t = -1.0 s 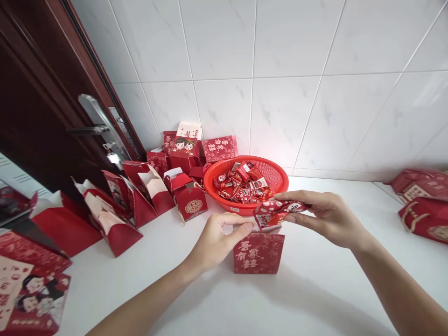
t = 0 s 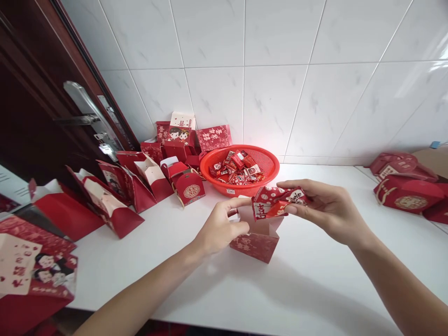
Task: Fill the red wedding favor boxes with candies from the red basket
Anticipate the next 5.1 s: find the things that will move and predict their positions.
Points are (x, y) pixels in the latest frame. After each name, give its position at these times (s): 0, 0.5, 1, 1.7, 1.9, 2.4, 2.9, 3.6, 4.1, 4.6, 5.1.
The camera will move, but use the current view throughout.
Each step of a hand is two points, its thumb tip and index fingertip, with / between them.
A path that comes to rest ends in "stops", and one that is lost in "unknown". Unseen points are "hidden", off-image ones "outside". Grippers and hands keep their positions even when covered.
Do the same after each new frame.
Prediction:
red floral favor bag with gold characters: (256, 239) (259, 247) (260, 249) (261, 252) (262, 255) (259, 256) (250, 236) (251, 234) (254, 228) (250, 226) (257, 222)
bunch of red wrapped candies: (277, 202) (249, 227) (254, 234) (268, 230) (268, 231) (252, 240) hidden hidden (251, 220) stops
left hand: (249, 227)/(264, 203) (245, 238)/(254, 205) (243, 235)/(251, 208) (240, 237)/(262, 230) (244, 243)/(255, 247) (243, 242)/(259, 233) (233, 234)/(254, 212) (237, 233)/(259, 212) (236, 230)/(258, 207) (235, 228)/(254, 206) (235, 222)/(247, 207)
right hand: (285, 206)/(275, 185) (265, 236)/(240, 228) (270, 237)/(249, 241) (274, 233)/(265, 232) (276, 235)/(270, 239) (253, 251)/(261, 255) (261, 230)/(259, 241) (264, 232)/(266, 245) (269, 221)/(267, 230) (264, 226)/(259, 235) (292, 212)/(288, 216)

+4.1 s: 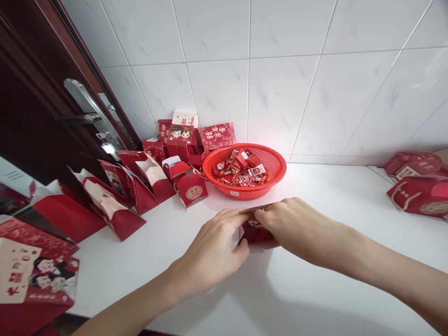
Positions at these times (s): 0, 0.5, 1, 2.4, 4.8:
red floral favor bag with gold characters: (260, 235) (256, 232) (262, 228) (263, 224) hidden
left hand: (240, 239)/(264, 213) (240, 236)/(260, 212) (240, 229)/(252, 212) (253, 200)/(252, 186) (214, 318)/outside
right hand: (276, 229)/(274, 239) (271, 234)/(265, 244) (304, 223)/(299, 226) (284, 203)/(281, 188) unknown

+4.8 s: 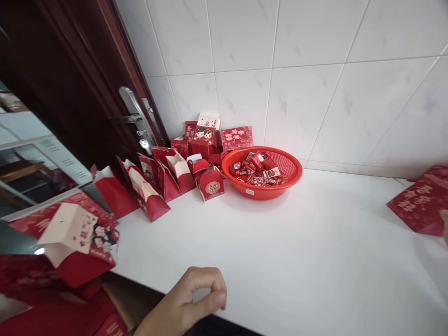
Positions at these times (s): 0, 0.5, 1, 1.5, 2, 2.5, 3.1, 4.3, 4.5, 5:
red and cream favor box with cartoon bride and groom: (81, 243) (151, 235) (213, 229) (268, 223) (263, 211) stops

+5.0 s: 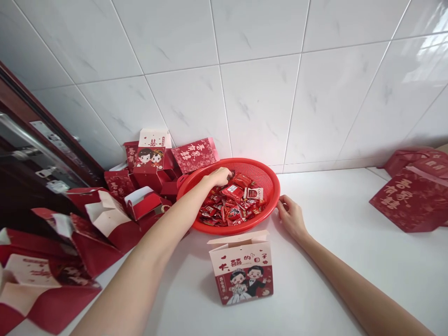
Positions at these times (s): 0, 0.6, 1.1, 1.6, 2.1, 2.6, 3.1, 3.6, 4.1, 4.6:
left hand: (223, 182)/(232, 180) (234, 180)/(231, 184) (241, 178)/(243, 179) (234, 192)/(238, 185) (234, 192)/(236, 189) (234, 192)/(235, 190) (233, 190)/(235, 184) (233, 180)/(231, 176) (212, 207)/(226, 195) (220, 193)/(227, 188)

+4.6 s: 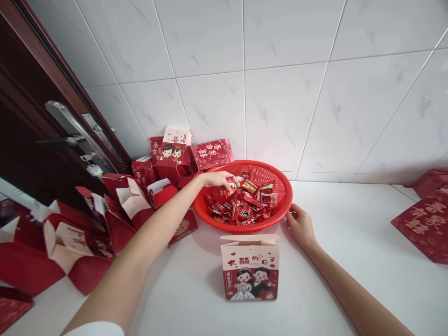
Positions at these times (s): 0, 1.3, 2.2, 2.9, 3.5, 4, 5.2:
red and black wrapped candies with white label: hidden hidden (229, 179) (256, 174) (260, 171) (255, 175) (263, 173)
left hand: (231, 192)/(238, 189) (227, 206)/(225, 202) (237, 182)/(232, 183) (249, 205)/(245, 205) (247, 184)/(249, 186) (250, 177)/(248, 176) (242, 207)/(251, 198)
right hand: (285, 209)/(283, 215) (284, 208)/(282, 215) (298, 199)/(296, 203) (258, 176)/(261, 176) (259, 175)/(262, 176) (255, 176)/(259, 178) (260, 173)/(263, 175)

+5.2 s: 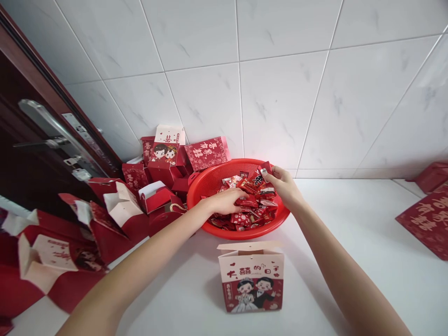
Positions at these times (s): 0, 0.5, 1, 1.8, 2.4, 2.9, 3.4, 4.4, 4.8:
red candy with round gold emblem: hidden (238, 190) (234, 189) (226, 189) (221, 189) stops
left hand: (241, 208)/(250, 199) (232, 182)/(236, 180) (226, 182)/(233, 177) (229, 196)/(238, 193) (253, 217)/(258, 205) (253, 213)/(255, 213) (252, 195)/(257, 199) (249, 212)/(259, 212) (258, 211)/(254, 210)
right hand: (259, 173)/(262, 175) (258, 173)/(261, 175) (259, 172)/(261, 174) (267, 169)/(270, 172) stops

